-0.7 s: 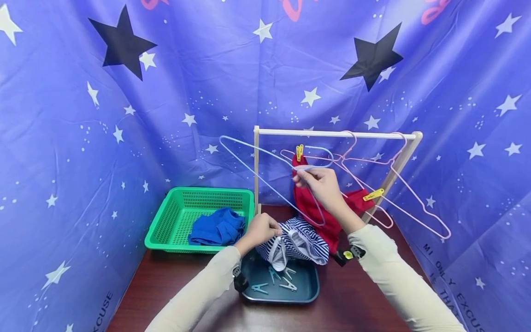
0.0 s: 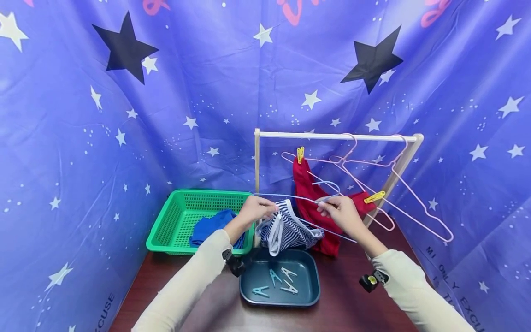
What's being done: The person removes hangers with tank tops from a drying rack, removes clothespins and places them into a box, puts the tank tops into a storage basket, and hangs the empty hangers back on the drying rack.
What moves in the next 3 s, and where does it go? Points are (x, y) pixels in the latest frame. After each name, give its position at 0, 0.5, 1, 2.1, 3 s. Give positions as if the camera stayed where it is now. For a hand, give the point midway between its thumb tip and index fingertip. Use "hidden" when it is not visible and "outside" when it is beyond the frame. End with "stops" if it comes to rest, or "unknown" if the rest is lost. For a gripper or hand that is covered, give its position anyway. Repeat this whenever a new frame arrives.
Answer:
blue and white striped tank top: (287, 230) (283, 221) (281, 202) (251, 161) hidden
light blue wire hanger: (309, 210) (321, 216) (324, 214) (321, 222) hidden
left hand: (285, 210) (278, 197) (279, 162) (237, 75) unknown
right hand: (326, 205) (335, 211) (340, 207) (335, 218) unknown

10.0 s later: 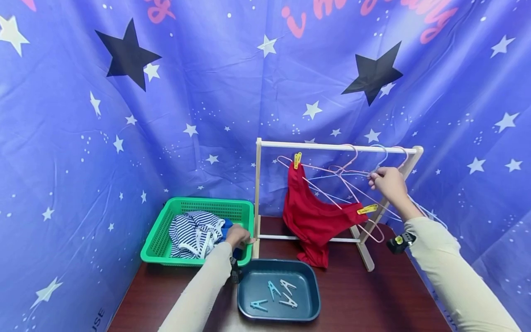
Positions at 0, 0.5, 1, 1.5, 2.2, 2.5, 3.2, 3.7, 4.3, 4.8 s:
right hand: (380, 176) (375, 175) (372, 175) (372, 175) (371, 177) (371, 178) (373, 178) (387, 168) (360, 171) (349, 178)

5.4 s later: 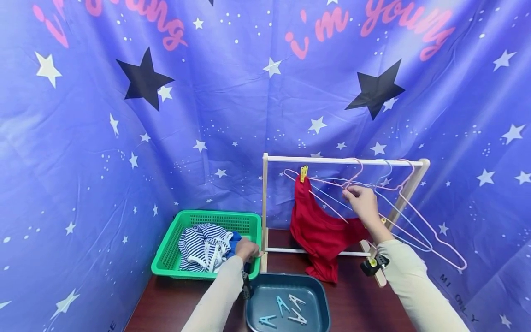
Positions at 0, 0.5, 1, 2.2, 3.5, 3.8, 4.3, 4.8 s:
pink wire hanger: (343, 197) (344, 193) (339, 186) (331, 224) (306, 215) (307, 221) (304, 225) (303, 227)
red tank top: (324, 232) (326, 228) (325, 225) (320, 250) (296, 249) stops
yellow clothespin: (304, 173) (304, 170) (292, 170) (286, 219) (260, 204) (265, 209) (263, 215) (262, 220)
yellow clothespin: (382, 220) (385, 216) (387, 198) (374, 223) (349, 219) (351, 225) (348, 229) (347, 231)
right hand: (352, 191) (354, 184) (350, 174) (336, 213) (315, 203) (317, 210) (315, 215) (313, 218)

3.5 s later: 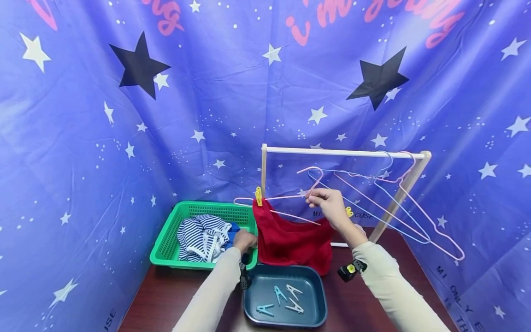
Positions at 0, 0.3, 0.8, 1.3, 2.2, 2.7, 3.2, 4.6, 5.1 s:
pink wire hanger: (305, 207) (306, 214) (303, 217) (301, 220) (300, 224) (301, 224) (301, 224) (296, 226) (288, 233)
yellow clothespin: (259, 196) (263, 202) (262, 207) (261, 212) (256, 218) (256, 220) (256, 223) (265, 241) (277, 267)
yellow clothespin: (348, 212) (351, 218) (347, 222) (346, 224) (343, 223) (343, 224) (343, 224) (331, 243) (326, 253)
right hand: (315, 196) (316, 203) (314, 208) (312, 211) (308, 215) (309, 216) (309, 216) (302, 219) (293, 227)

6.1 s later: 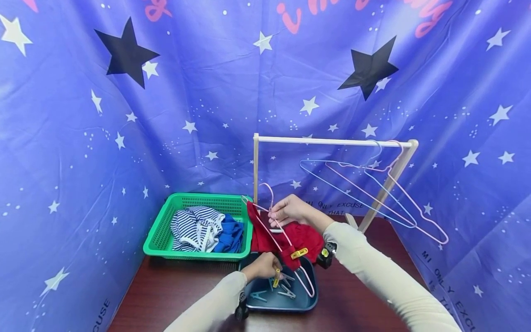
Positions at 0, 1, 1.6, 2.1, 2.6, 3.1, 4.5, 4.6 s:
yellow clothespin: (276, 279) (270, 290) stops
left hand: (288, 277) (279, 282) (281, 274) (292, 257) (308, 257) (314, 262) stops

